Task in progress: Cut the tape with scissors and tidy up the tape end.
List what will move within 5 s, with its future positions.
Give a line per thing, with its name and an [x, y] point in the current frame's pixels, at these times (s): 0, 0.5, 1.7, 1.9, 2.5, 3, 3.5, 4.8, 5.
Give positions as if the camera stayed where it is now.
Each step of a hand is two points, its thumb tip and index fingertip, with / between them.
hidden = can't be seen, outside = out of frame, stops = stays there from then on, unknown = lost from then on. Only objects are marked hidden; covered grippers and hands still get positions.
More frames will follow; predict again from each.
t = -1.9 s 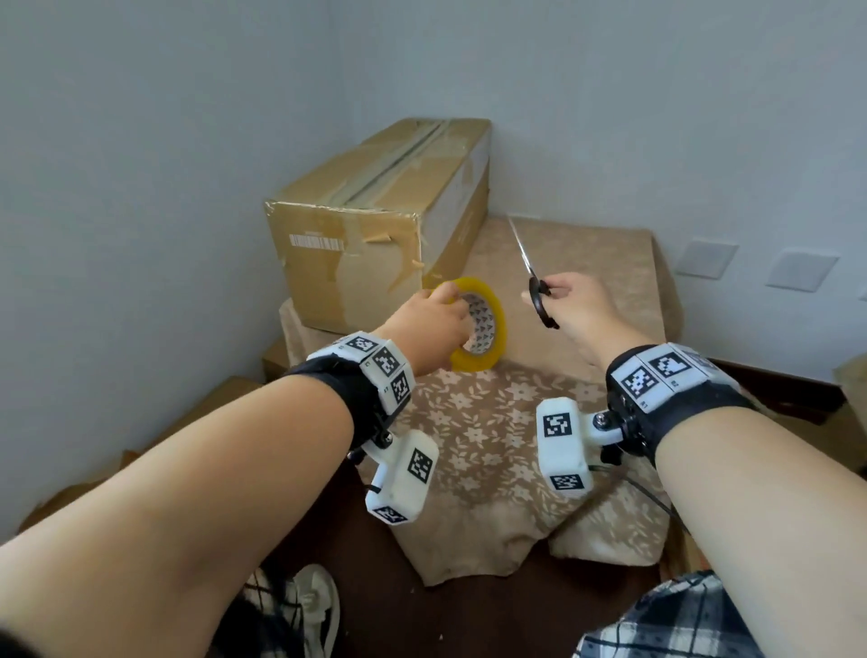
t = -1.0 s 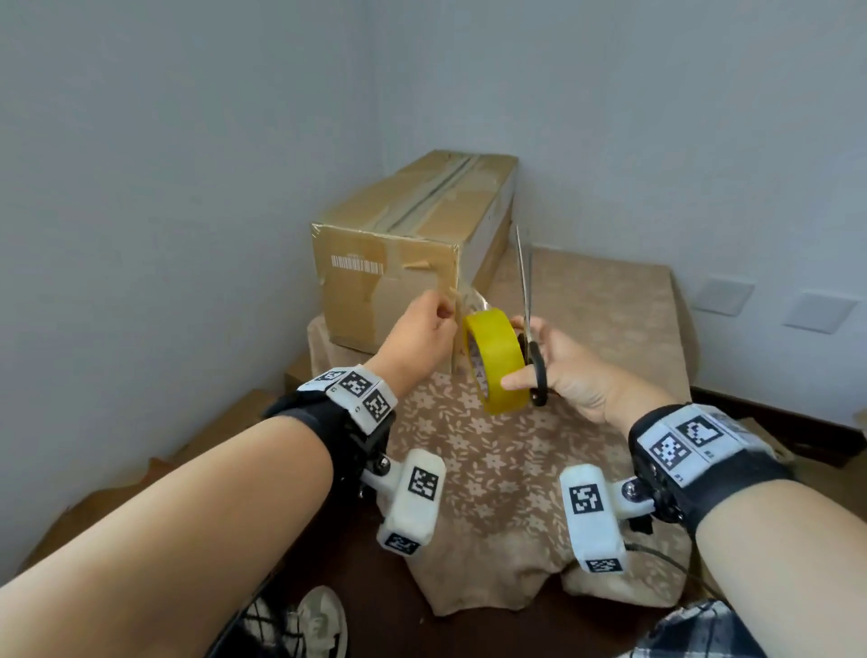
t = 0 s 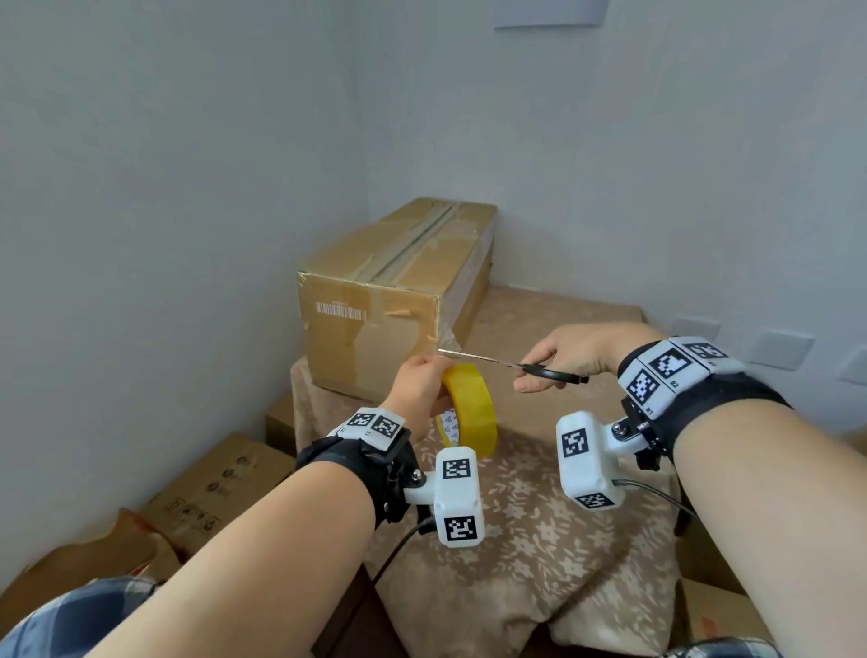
yellow packing tape roll: [467, 408] [451, 408] [469, 437] [510, 419] [527, 393] [538, 380] [554, 384] [535, 388] [535, 388]
black-handled scissors: [518, 366] [505, 366] [583, 382] [585, 393] [591, 415] stops
left hand: [452, 363]/[453, 364] [445, 361]/[438, 372] [484, 383]/[483, 385] [521, 369]/[512, 366] [553, 358]/[552, 351] [552, 358]/[535, 371] [571, 359]/[573, 356] [532, 345]/[544, 339] [461, 306]/[476, 298]
right hand: [509, 388]/[513, 386] [502, 390]/[503, 388] [576, 398]/[601, 405] [589, 406]/[606, 407] [556, 361]/[552, 356] [578, 349]/[577, 352] [593, 358]/[593, 352] [555, 342]/[549, 328] [476, 314]/[472, 325]

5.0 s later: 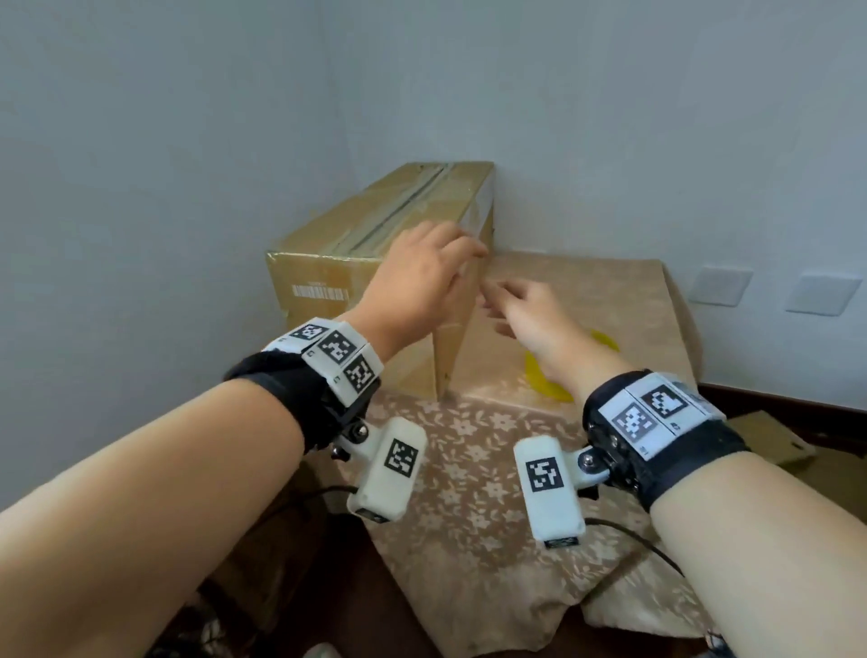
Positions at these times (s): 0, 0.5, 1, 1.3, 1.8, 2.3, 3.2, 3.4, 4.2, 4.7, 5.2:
left hand: [456, 272]/[473, 262] [431, 284]/[438, 252] [428, 281]/[435, 248] [421, 282]/[428, 248] [411, 274]/[427, 241] [424, 274]/[433, 242] [407, 283]/[402, 252] [406, 299]/[401, 254] [426, 289]/[411, 250] [390, 360]/[403, 327] [308, 231]/[297, 255]
right hand: [476, 281]/[472, 294] [469, 310]/[475, 300] [478, 321]/[477, 308] [438, 343]/[440, 335] [439, 304]/[448, 322] [443, 311]/[450, 321] [423, 300]/[421, 281] [413, 306]/[415, 242] [418, 348]/[443, 357] [413, 336]/[442, 328] [391, 294]/[442, 263]

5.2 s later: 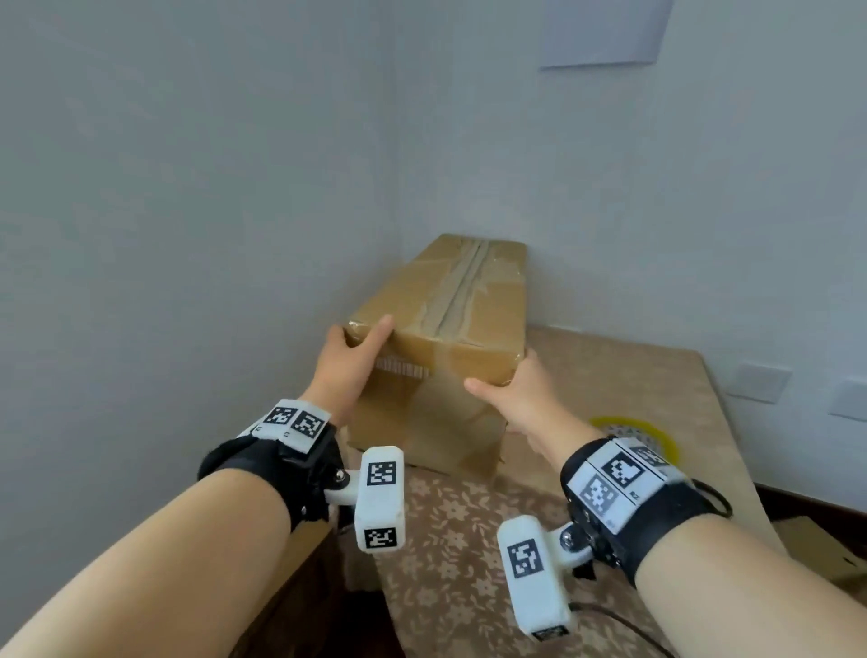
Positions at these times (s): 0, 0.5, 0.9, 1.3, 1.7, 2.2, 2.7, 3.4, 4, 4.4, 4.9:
long cardboard box: [443, 346] [457, 354] [466, 363] [459, 364] [472, 347] [593, 294] [619, 326] [496, 288] [533, 296] [515, 301] [527, 308]
left hand: [394, 312]/[372, 329] [517, 349]/[525, 306] [402, 340]/[371, 348] [379, 352]/[370, 392] [423, 283]/[437, 318] [722, 256]/[742, 204] [666, 284]/[621, 234] [581, 214]/[622, 208] [597, 228]/[591, 228] [557, 237]/[547, 221] [558, 295]/[565, 254]
right hand: [462, 377]/[507, 348] [512, 457]/[523, 453] [524, 344]/[524, 326] [518, 349]/[521, 333] [548, 361]/[560, 324] [727, 302]/[784, 318] [748, 327]/[792, 364] [678, 263]/[712, 217] [679, 274]/[688, 273] [689, 272]/[684, 301] [694, 293]/[717, 293]

